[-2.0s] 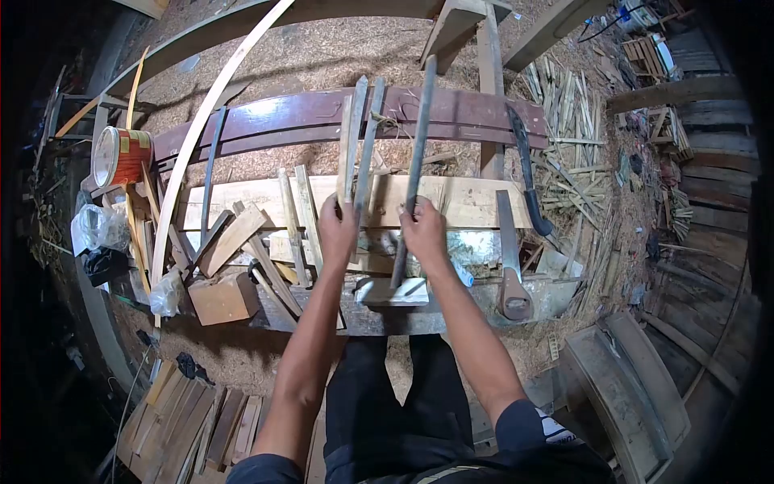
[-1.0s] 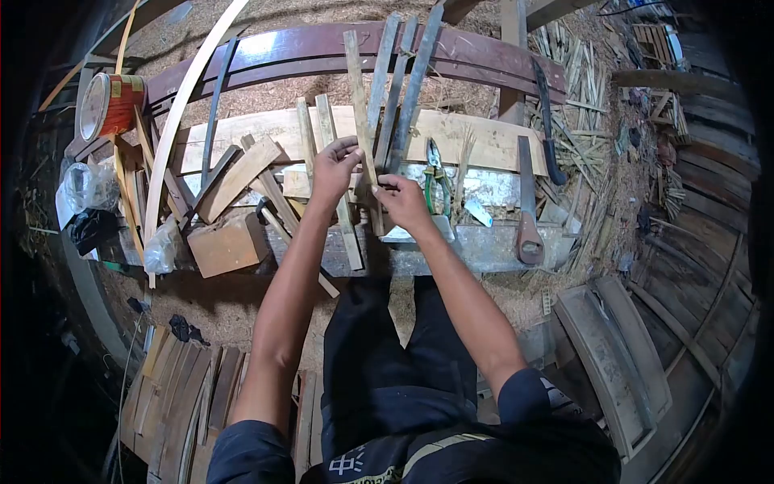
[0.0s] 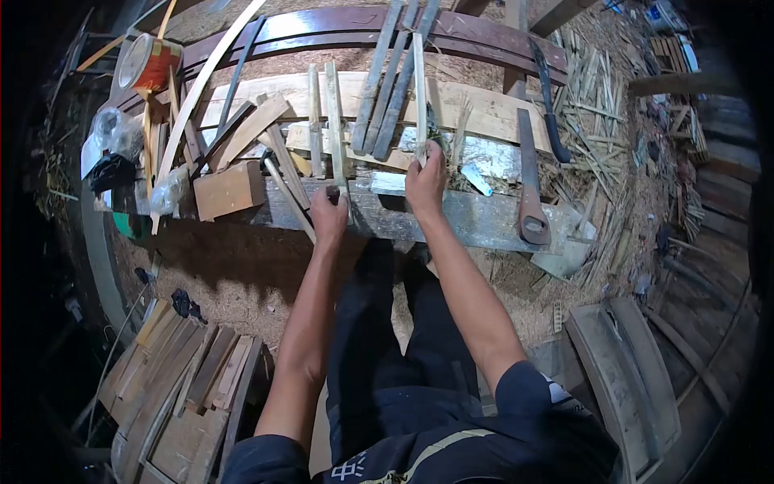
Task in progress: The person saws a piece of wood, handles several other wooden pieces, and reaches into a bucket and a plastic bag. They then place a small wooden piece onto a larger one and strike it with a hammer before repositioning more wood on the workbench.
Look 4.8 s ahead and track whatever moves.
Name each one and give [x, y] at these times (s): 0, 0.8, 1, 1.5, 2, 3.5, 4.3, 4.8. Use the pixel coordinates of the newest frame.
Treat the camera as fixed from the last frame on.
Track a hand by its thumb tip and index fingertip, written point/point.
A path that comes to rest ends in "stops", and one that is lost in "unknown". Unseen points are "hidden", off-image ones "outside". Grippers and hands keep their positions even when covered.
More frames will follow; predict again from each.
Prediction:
small dark bunch of nails: [333, 194] [261, 222] [214, 257] [164, 312] [142, 282] hidden hidden hidden
left hand: [342, 193]/[334, 189] [268, 224]/[264, 215] [219, 257]/[214, 247] [165, 310]/[160, 302] [143, 281]/[141, 273] [171, 203]/[162, 184] stops
right hand: [415, 160]/[429, 142] [306, 223]/[313, 198] [276, 245]/[279, 220] [191, 285]/[188, 268] [146, 278]/[145, 268] [176, 204]/[165, 178] [167, 195]/[166, 186] [175, 200]/[174, 192]

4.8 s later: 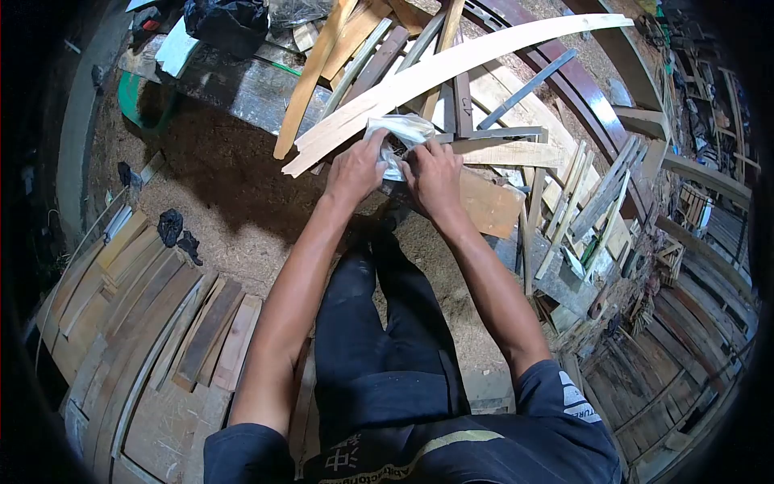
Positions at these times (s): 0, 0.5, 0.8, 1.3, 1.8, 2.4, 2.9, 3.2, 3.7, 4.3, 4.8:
black plastic bag: hidden hidden hidden outside outside outside outside outside outside [493, 169] [504, 197]
left hand: [384, 163]/[384, 128] [387, 179]/[390, 154] [381, 160]/[390, 140] outside outside outside outside outside outside [467, 159]/[471, 173] [476, 189]/[489, 178]
right hand: [405, 166]/[412, 155] [407, 174]/[413, 153] [415, 149]/[420, 134] outside outside outside outside outside outside [551, 195]/[537, 188] [523, 221]/[538, 214]

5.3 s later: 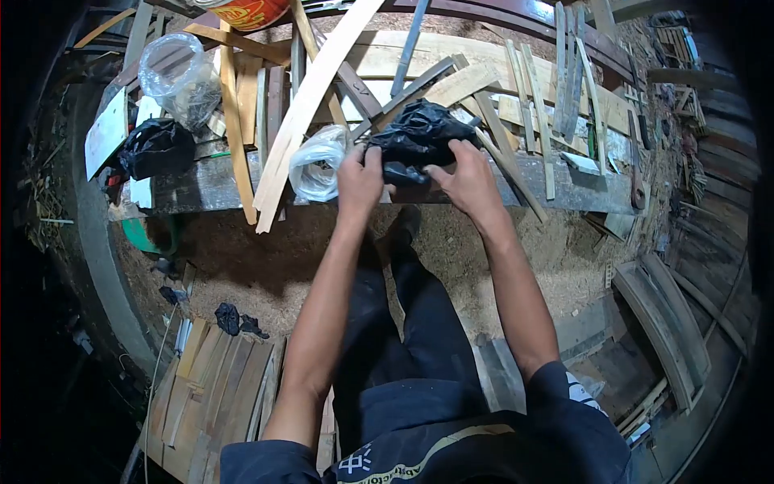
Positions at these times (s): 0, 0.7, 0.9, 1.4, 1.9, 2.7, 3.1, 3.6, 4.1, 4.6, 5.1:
black plastic bag: [414, 142] [414, 146] [414, 152] [423, 163] [426, 157] [422, 158] [424, 161] [423, 167] stops
wooden-handled hammer: [510, 173] [510, 173] [510, 173] [510, 173] [510, 173] [510, 173] [510, 173] [510, 173] [510, 173] [512, 169] [574, 186]
small dark bunch of nails: hidden hidden hidden hidden hidden [408, 177] [423, 175] [500, 217] [552, 220] [513, 215] [532, 207]
left hand: [373, 141]/[381, 150] [382, 145]/[379, 140] [385, 153]/[378, 128] [392, 184]/[396, 154] [389, 178]/[394, 146] [388, 179]/[390, 150] [395, 180]/[398, 157] [494, 227]/[498, 212] [546, 225]/[548, 210] [517, 216]/[515, 208] [538, 206]/[535, 202]
right hand: [440, 168]/[449, 150] [426, 145]/[428, 133] [428, 177]/[438, 137] [442, 204]/[442, 161] [425, 185]/[423, 173] [412, 183]/[414, 176] [428, 175]/[430, 173] [507, 221]/[506, 218] [560, 222]/[554, 219] [518, 195]/[524, 184] [573, 219]/[571, 213]

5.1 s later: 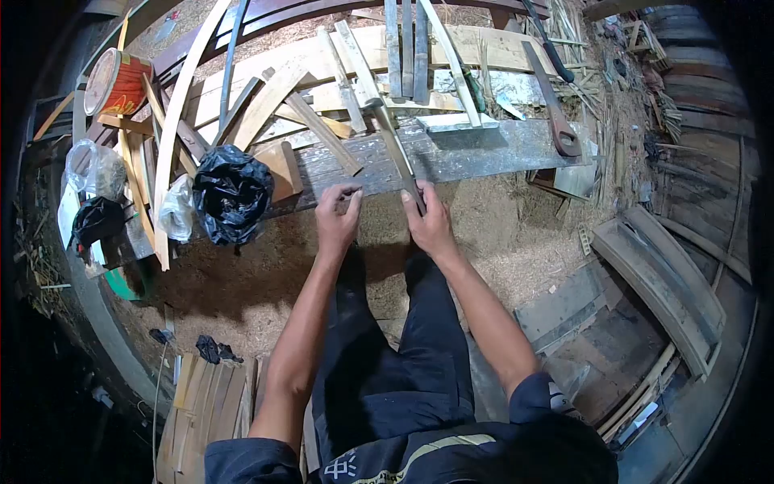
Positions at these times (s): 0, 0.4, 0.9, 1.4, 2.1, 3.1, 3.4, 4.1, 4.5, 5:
wooden-handled hammer: [397, 155] [447, 183] [443, 183] [443, 178] [442, 180] [441, 184] [442, 185] [444, 182] [443, 182] [450, 179]
small dark bunch of nails: [348, 196] [393, 178] stops
left hand: [357, 194]/[353, 189] [403, 172]/[399, 168] [403, 170]/[400, 165] [405, 172]/[402, 166] stops
right hand: [407, 196]/[410, 188] [458, 218]/[459, 204] [456, 211]/[457, 196] [451, 208]/[452, 193] [453, 207]/[456, 190] [452, 207]/[454, 189] [459, 208]/[455, 191] [465, 207]/[459, 188] stops

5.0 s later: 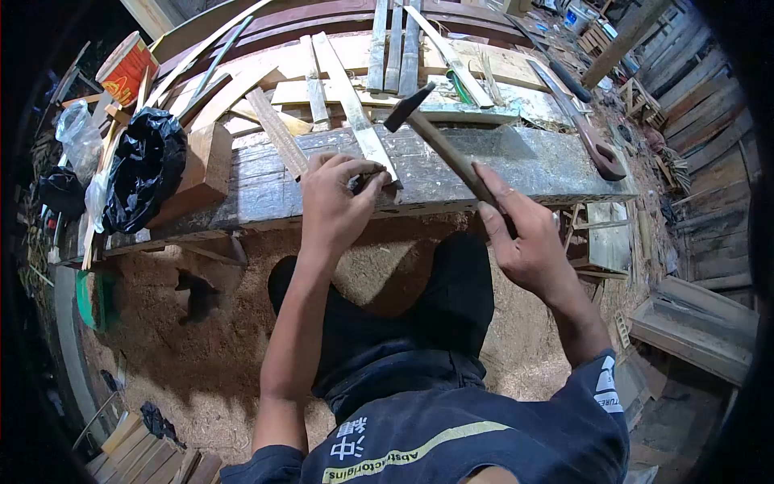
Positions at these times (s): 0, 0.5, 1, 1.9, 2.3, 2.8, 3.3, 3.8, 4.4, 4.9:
wooden-handled hammer: [452, 159] [439, 176] [439, 181] [409, 137] [406, 140] [399, 141] [403, 146] stops
left hand: [379, 177]/[376, 170] [381, 174]/[377, 164] [378, 175]/[374, 168] [382, 171]/[376, 162] [382, 171]/[376, 163] [377, 160]/[373, 161] [385, 177]/[382, 166] [385, 177]/[381, 167] stops
right hand: [484, 212]/[478, 162] [463, 220]/[464, 185] [481, 231]/[467, 180] [408, 175]/[424, 156] [399, 173]/[407, 157] [394, 174]/[399, 170] [401, 181]/[405, 175] stops

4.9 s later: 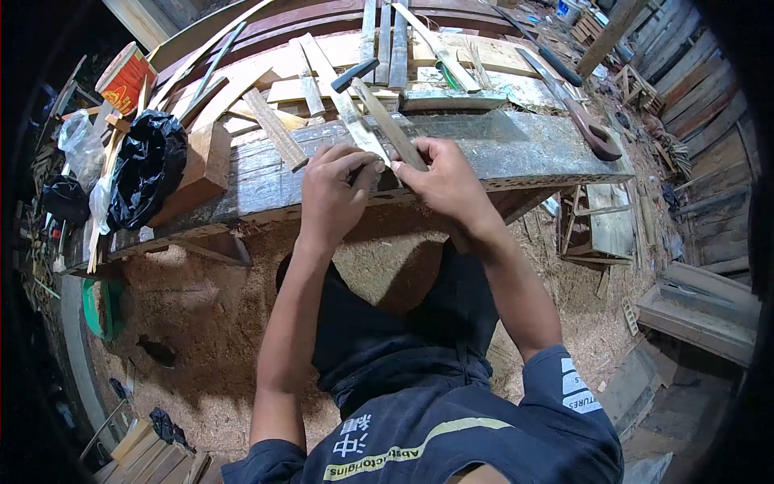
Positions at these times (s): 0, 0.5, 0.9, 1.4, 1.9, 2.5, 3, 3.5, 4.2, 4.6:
wooden-handled hammer: [394, 133] [430, 157] [436, 158] [439, 153] [438, 155] [436, 164] [445, 165] [445, 164] [446, 178] [444, 153]
left hand: [374, 167]/[373, 160] [369, 170]/[370, 159] [367, 173]/[371, 163] [369, 173]/[372, 164] [367, 171]/[372, 160] [372, 177]/[369, 150] [377, 173]/[377, 138] [377, 176]/[374, 148] [369, 172]/[375, 144] [375, 171]/[381, 151]
right hand: [395, 167]/[398, 163] [465, 197]/[464, 168] [475, 208]/[471, 174] [480, 203]/[475, 168] [482, 203]/[476, 170] [464, 204]/[462, 178] [474, 206]/[471, 172] [480, 213]/[462, 164] [487, 221]/[458, 169] [477, 199]/[457, 152]

